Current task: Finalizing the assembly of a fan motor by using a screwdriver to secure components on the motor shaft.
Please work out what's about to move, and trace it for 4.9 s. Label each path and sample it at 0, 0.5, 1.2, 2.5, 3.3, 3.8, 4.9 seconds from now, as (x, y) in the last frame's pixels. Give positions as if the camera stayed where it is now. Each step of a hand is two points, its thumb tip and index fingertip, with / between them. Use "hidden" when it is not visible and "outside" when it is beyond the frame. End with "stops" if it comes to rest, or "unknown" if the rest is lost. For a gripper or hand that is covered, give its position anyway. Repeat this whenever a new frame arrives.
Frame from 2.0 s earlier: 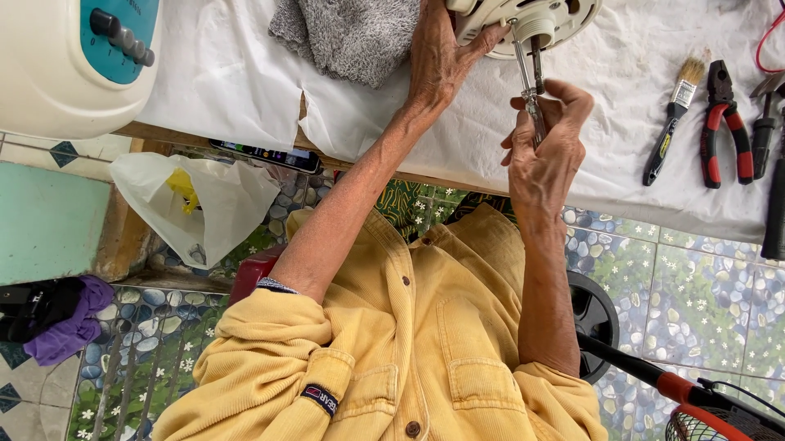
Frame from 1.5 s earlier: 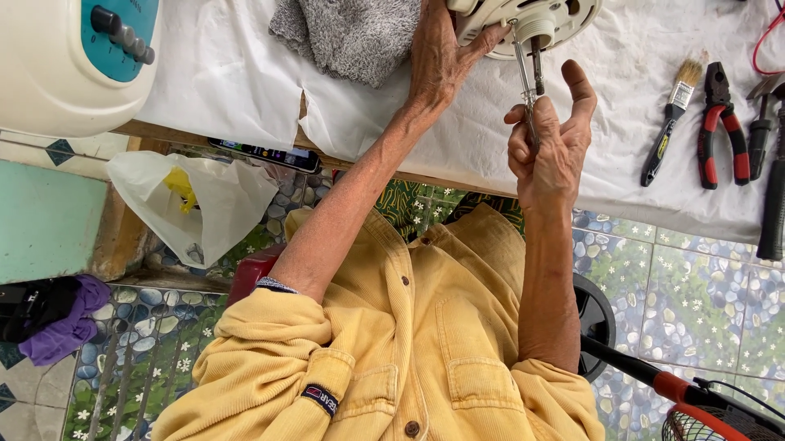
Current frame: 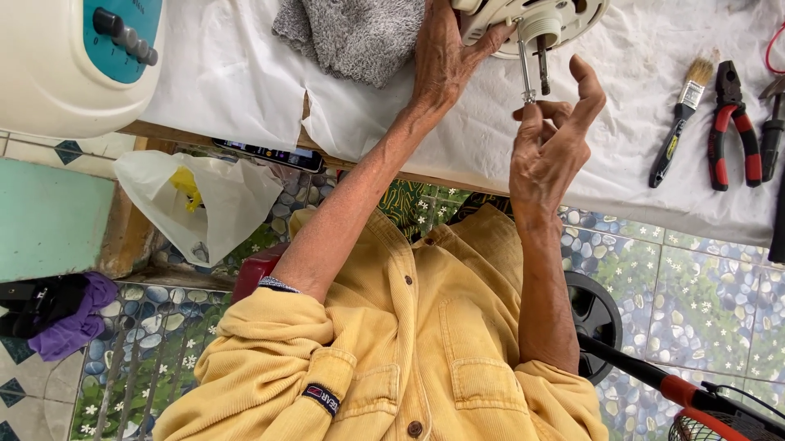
right hand: (540, 103)/(575, 69) (541, 107)/(571, 61) (533, 108)/(540, 91) (533, 106)/(535, 80) (544, 103)/(551, 88) (533, 102)/(537, 84) (534, 112)/(531, 83)

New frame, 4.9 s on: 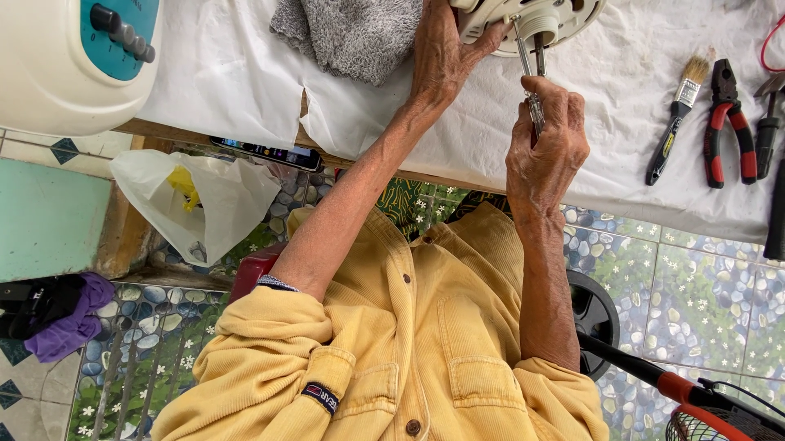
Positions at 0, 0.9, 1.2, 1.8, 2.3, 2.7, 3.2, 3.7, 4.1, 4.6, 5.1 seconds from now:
right hand: (530, 109)/(527, 81) (525, 101)/(530, 77) (528, 105)/(521, 80) (534, 91)/(540, 75) (519, 100)/(540, 75) (537, 96)/(541, 85) (530, 103)/(536, 81) stops

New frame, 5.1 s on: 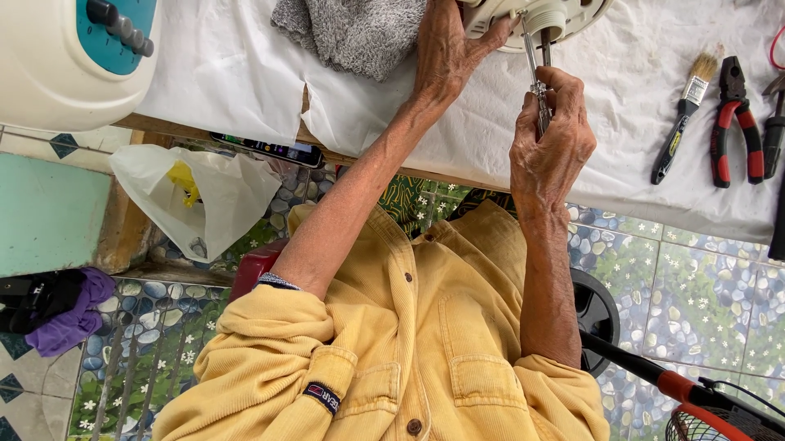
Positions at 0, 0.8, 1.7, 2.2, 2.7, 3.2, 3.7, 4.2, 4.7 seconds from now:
right hand: (536, 97)/(539, 75) (536, 95)/(540, 74) (531, 93)/(533, 77) (535, 87)/(538, 67) (543, 89)/(548, 66) (517, 78)/(550, 68) (534, 98)/(542, 83) (534, 99)/(542, 82) (533, 106)/(538, 81)

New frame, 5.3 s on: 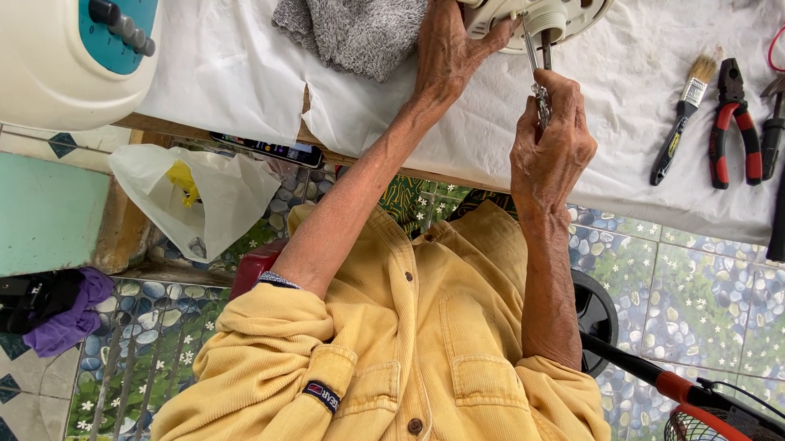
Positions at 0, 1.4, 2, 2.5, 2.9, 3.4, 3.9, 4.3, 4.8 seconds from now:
right hand: (538, 102)/(538, 78) (523, 128)/(541, 84) (541, 100)/(549, 76) (539, 98)/(565, 80) (537, 97)/(551, 79) (545, 90)/(550, 78) (538, 106)/(560, 79) (536, 109)/(545, 85) (536, 106)/(544, 80)

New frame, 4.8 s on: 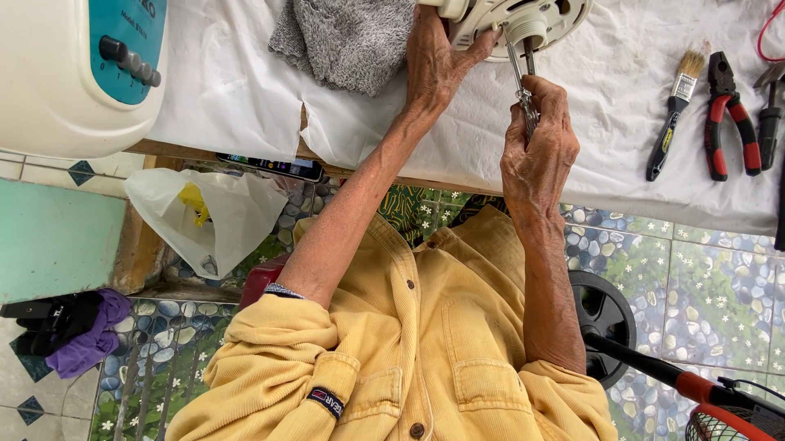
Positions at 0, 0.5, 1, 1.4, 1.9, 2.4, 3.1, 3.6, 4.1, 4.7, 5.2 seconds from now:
right hand: (521, 109)/(525, 84) (522, 109)/(526, 82) (521, 105)/(523, 81) (522, 92)/(525, 81) (518, 105)/(527, 87) (516, 95)/(522, 81) stops

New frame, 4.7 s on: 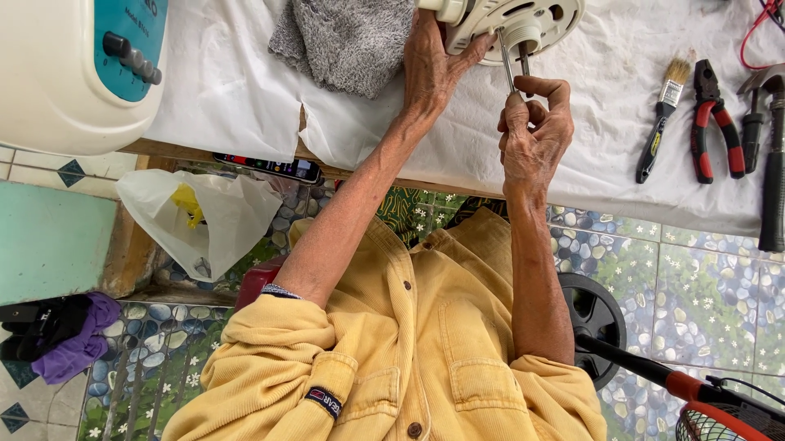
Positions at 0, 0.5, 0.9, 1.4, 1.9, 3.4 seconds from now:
clear-handled screwdriver: (513, 91) (515, 91) (517, 104) (594, 68) (571, 75) (563, 72)
left hand: (494, 36)/outside (493, 36)/outside (494, 37)/outside (492, 37)/outside (488, 35)/outside (278, 187)/(279, 188)
right hand: (515, 97)/(517, 89) (516, 99)/(518, 88) (520, 115)/(530, 95) (591, 82)/(601, 61) (577, 84)/(579, 64) (376, 193)/(353, 187)

